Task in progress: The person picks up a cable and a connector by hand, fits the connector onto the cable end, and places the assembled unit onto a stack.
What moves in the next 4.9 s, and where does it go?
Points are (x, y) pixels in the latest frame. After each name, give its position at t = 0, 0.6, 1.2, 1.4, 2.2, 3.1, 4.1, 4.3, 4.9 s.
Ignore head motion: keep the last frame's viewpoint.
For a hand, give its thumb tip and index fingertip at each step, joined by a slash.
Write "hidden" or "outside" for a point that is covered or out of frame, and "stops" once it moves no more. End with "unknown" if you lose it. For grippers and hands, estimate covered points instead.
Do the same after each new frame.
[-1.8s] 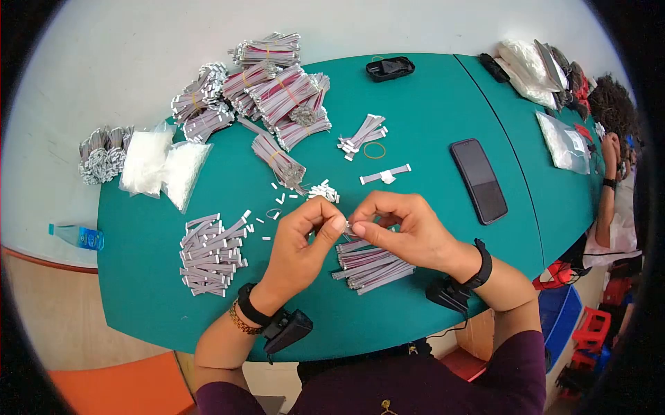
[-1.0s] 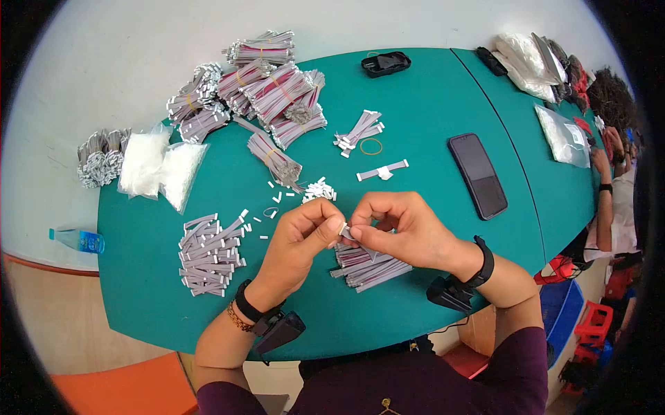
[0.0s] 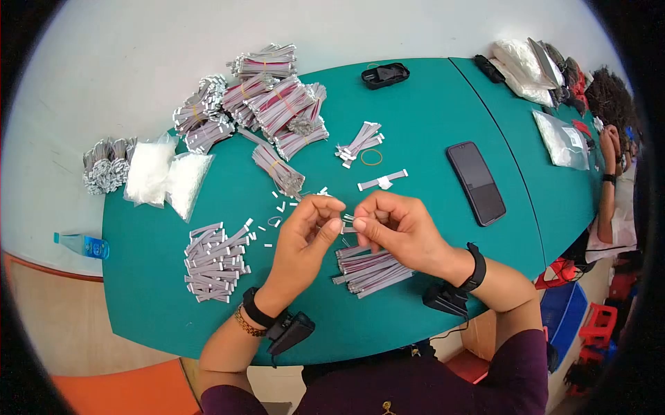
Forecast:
grey ribbon cable: (351, 226) (351, 223) (347, 222) (339, 212) (335, 205) (338, 204) (335, 217) stops
small white connector: (343, 225) (344, 223) hidden hidden hidden (331, 203) (329, 214) stops
left hand: (341, 218)/(342, 218) (342, 231)/(340, 223) (340, 225)/(341, 219) (329, 218)/(330, 210) (326, 209)/(326, 201) (318, 203)/(326, 207) (320, 207)/(326, 216) stops
right hand: (359, 224)/(359, 228) (357, 231)/(362, 224) (352, 230)/(357, 224) (343, 223)/(347, 216) (340, 215)/(341, 206) (344, 206)/(346, 203) (339, 214)/(345, 217) stops

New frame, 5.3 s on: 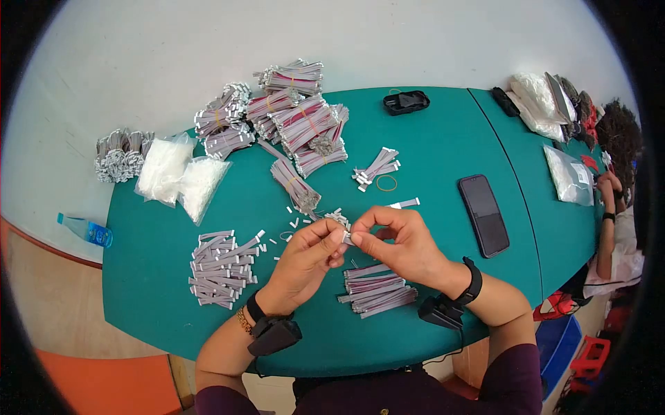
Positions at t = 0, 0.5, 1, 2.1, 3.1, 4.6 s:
grey ribbon cable: (351, 240) (351, 240) (352, 240) (355, 240) (371, 263) (371, 262)
left hand: (337, 229)/(344, 238) (338, 231)/(343, 240) (339, 230)/(343, 240) (345, 237)/(345, 245) (346, 239)/(345, 252) (349, 243)/(345, 252)

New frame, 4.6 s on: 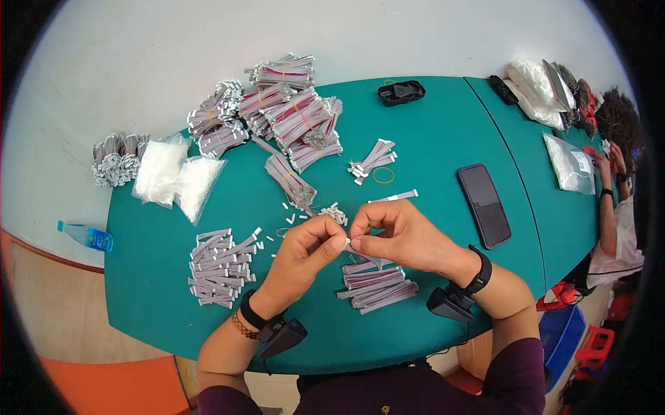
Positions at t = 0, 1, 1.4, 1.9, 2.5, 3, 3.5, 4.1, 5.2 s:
grey ribbon cable: (367, 257) (368, 255) (359, 254) (363, 243) (349, 238) (349, 233) (349, 235) (349, 233) (348, 240)
small white connector: (347, 243) (346, 242) (347, 245) (335, 236) (337, 236) (340, 231) (342, 229) (344, 226) (342, 238)
left hand: (344, 239)/(340, 248) (343, 241)/(338, 247) (345, 244)/(340, 250) (336, 233)/(331, 242) (335, 232)/(334, 242) (340, 235)/(335, 219) (338, 237)/(337, 230) (336, 229)/(338, 226) (336, 231)/(338, 241)
right hand: (354, 245)/(358, 246) (358, 242)/(360, 248) (354, 247)/(356, 251) (358, 225)/(358, 232) (357, 238)/(361, 233) (359, 232)/(362, 229) (357, 236)/(362, 229) (356, 238)/(360, 230) (354, 245)/(361, 235)

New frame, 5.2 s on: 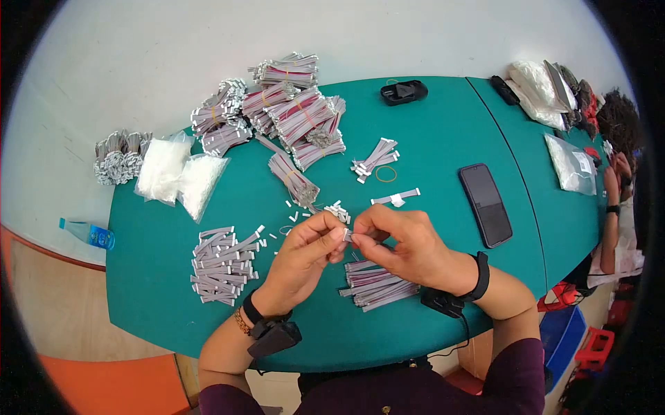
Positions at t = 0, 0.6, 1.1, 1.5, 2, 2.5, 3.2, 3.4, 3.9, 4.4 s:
grey ribbon cable: (351, 237) (352, 237) (351, 238) (349, 235) (351, 236) (349, 234) (352, 231) (351, 226) (367, 198) (341, 235)
small white connector: (346, 234) (348, 235) (348, 235) (344, 232) (347, 233) (345, 231) (348, 231) (345, 226) (354, 237) (314, 266)
left hand: (339, 227)/(342, 238) (341, 230)/(341, 240) (344, 232)/(343, 243) (343, 232)/(341, 241) (346, 233)/(343, 241) (341, 226)/(336, 233) (344, 230)/(338, 233) (339, 223)/(335, 230) (353, 232)/(351, 234) (315, 271)/(313, 272)
right hand: (358, 242)/(365, 232) (358, 240)/(365, 232) (358, 243)/(365, 235) (355, 240)/(362, 233) (356, 245)/(362, 236) (356, 238)/(365, 243) (359, 238)/(369, 242) (358, 238)/(366, 244) (389, 182)/(394, 196) (376, 235)/(380, 244)

